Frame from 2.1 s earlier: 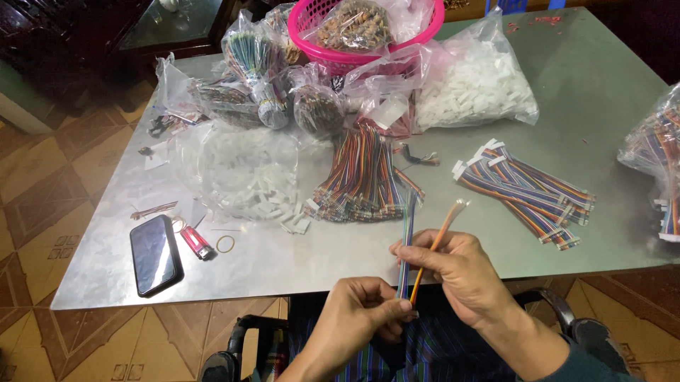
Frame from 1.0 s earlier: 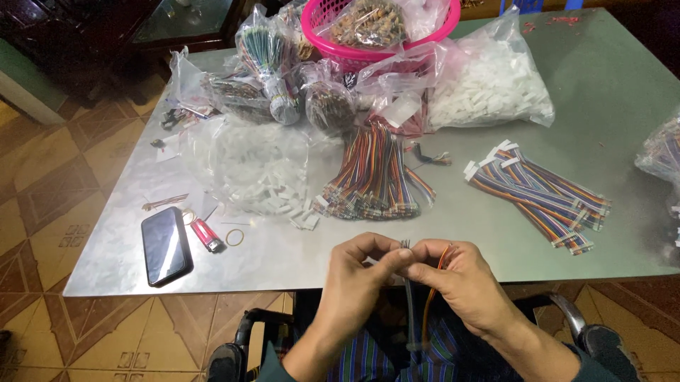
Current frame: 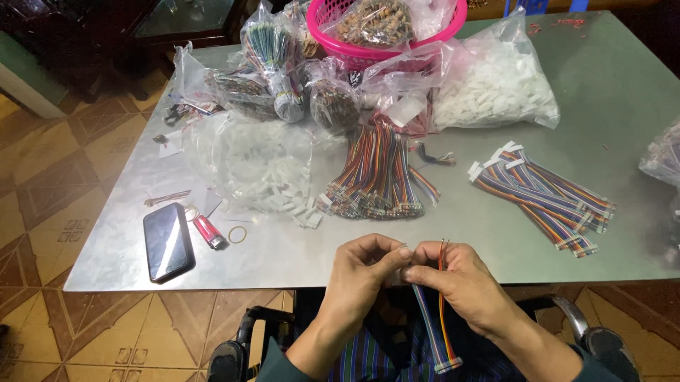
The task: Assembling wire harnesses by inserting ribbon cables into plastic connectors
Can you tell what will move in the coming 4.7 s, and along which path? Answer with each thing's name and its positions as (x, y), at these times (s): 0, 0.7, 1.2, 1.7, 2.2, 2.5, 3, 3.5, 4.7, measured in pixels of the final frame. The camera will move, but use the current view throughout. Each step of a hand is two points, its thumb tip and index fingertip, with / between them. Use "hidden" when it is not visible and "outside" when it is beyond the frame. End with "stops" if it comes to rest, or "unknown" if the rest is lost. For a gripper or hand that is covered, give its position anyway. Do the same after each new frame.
rainbow ribbon cable: (429, 313) (430, 269) (437, 268) (442, 242) (429, 236) (430, 233) (420, 239) (423, 241) (426, 242)
white plastic connector: hidden hidden (291, 219) (379, 234) (396, 238) (398, 234) (398, 233) (400, 235) (406, 243)
left hand: (409, 250)/(405, 258) (389, 250)/(376, 234) (299, 224)/(293, 226) (376, 233)/(375, 224) (402, 241)/(391, 224) (392, 231)/(392, 225) (394, 230)/(398, 220) (397, 231)/(400, 222) (405, 246)/(405, 228)
right hand: (402, 272)/(416, 282) (403, 254)/(404, 257) (408, 249)/(410, 254) (416, 246)/(416, 248) (413, 241)/(413, 240) (419, 241)/(419, 242) (410, 249)/(409, 249) (410, 245)/(411, 255) (416, 252)/(417, 263)

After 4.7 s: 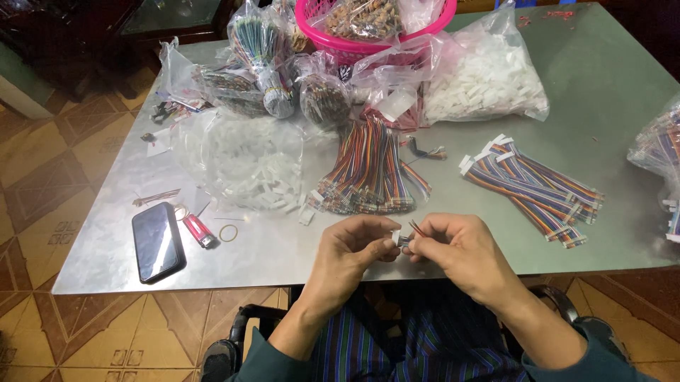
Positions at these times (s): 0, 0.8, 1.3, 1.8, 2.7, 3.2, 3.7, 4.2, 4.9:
rainbow ribbon cable: (416, 237) (415, 235) (415, 232) (414, 232) (410, 229) (413, 230) (405, 232) (409, 229) (406, 224)
white plastic connector: (396, 238) (393, 234) (393, 231) (393, 230) (390, 225) (394, 229) (387, 226) stops
left hand: (396, 242)/(396, 223) (393, 236)/(395, 226) (394, 235)/(394, 224) (393, 233)/(392, 222) (386, 228)/(385, 214) (393, 231)/(393, 216) (386, 228)/(386, 214) stops
right hand: (406, 247)/(408, 258) (408, 240)/(414, 256) (410, 238)/(412, 252) (407, 240)/(412, 253) (400, 229)/(407, 242) (408, 235)/(410, 246) (398, 231)/(390, 233) stops

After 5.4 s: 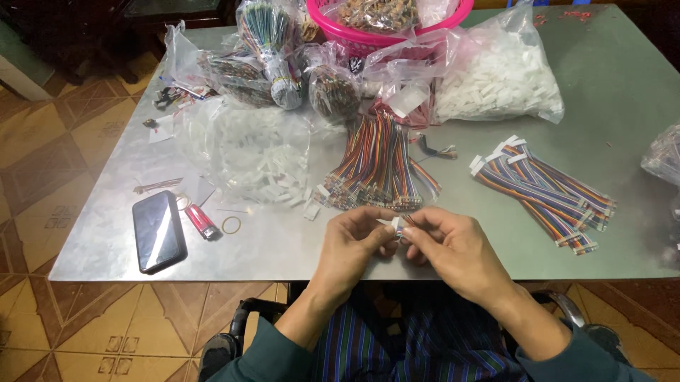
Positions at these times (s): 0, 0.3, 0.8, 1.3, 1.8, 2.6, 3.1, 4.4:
rainbow ribbon cable: (412, 226) (416, 228) (411, 229) (416, 229) (430, 272) (421, 275) (426, 278) (431, 289)
left hand: (396, 230)/(397, 215) (389, 217)/(395, 215) (394, 218)/(395, 236) (391, 217)/(391, 234) (399, 231)/(394, 212) (399, 230)/(396, 212) (401, 232)/(399, 216) (396, 226)/(396, 239)
right hand: (408, 231)/(398, 233) (409, 233)/(400, 236) (399, 233)/(392, 231) (401, 232)/(398, 231) (401, 232)/(403, 228) (407, 238)/(403, 236) (402, 244)/(399, 244) (398, 245)/(402, 256)

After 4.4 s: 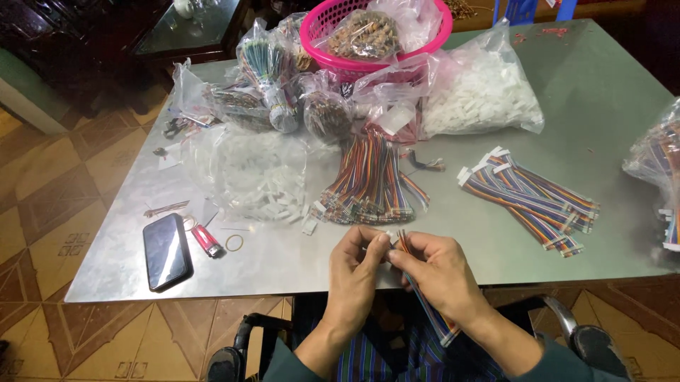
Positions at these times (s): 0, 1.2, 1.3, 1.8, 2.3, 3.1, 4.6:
rainbow ribbon cable: (422, 294) (410, 265) (415, 271) (420, 306) (439, 289) (448, 305) (424, 266)
white plastic connector: (391, 238) (399, 203) (405, 212) (373, 253) (405, 252) (397, 244) (399, 245)
left hand: (385, 235)/(386, 247) (429, 316)/(421, 320) (434, 325)/(425, 327) (414, 259)/(398, 225) (402, 246)/(402, 248) (394, 245)/(397, 238) (401, 247)/(400, 238)
right hand: (390, 253)/(393, 264) (411, 248)/(412, 251) (415, 242)/(416, 243) (404, 259)/(412, 270) (413, 248)/(411, 255) (413, 249)/(410, 257) (415, 252)/(415, 257)

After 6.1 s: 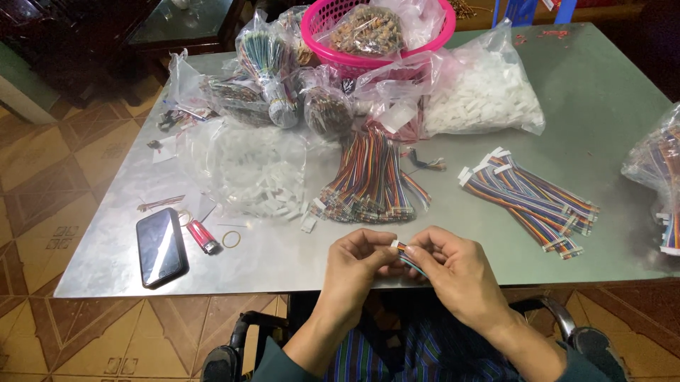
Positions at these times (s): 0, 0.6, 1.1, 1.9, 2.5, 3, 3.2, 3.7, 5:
rainbow ribbon cable: (420, 267) (480, 200) (486, 202) (496, 206) stops
rainbow ribbon cable: (413, 184) (413, 184) (445, 170) (415, 222) (413, 233) (422, 242) (422, 245) (427, 267) (423, 317)
white plastic connector: (396, 245) (447, 188) (453, 184) (463, 178) stops
left hand: (397, 250)/(392, 240) (390, 239)/(390, 231) (396, 250)/(399, 235) (412, 263)/(412, 269) (408, 266)/(406, 281) (412, 283)/(406, 295) (409, 285)/(403, 297) (421, 312)/(413, 323) (409, 260)/(399, 271)
right hand: (407, 249)/(406, 259) (446, 202)/(456, 189) (448, 162)/(444, 155) (414, 271)/(414, 258) (416, 264)/(415, 273) (405, 267)/(403, 266) (400, 270)/(401, 272) (415, 249)/(418, 250) (402, 273)/(401, 284)

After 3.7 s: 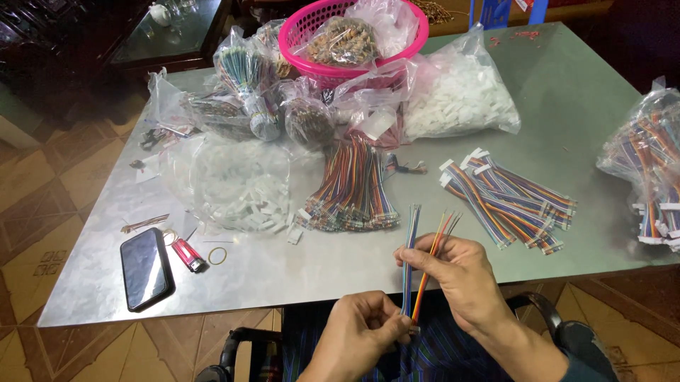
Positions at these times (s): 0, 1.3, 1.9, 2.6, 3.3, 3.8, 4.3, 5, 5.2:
rainbow ribbon cable: (413, 271) (411, 321) (420, 320) (410, 255) (414, 245) (400, 246) (398, 247) (400, 249) (399, 255)
white plastic connector: (294, 235) (294, 235) (294, 235) (294, 235) (293, 234) (370, 243) (372, 245) stops
left hand: (411, 316)/(403, 327) (394, 265)/(385, 277) (393, 263)/(383, 270) (365, 253)/(355, 253) (308, 240)/(301, 240) (364, 240)/(368, 229) (368, 241)/(373, 233) (376, 253)/(380, 237) (371, 252)/(375, 238)
right hand: (401, 254)/(404, 254) (390, 279)/(389, 290) (393, 280)/(396, 292) (383, 256)/(384, 262) (390, 248)/(392, 257) (387, 252)/(382, 256) (387, 254)/(383, 253) (387, 254)/(398, 270) (385, 255)/(381, 255)

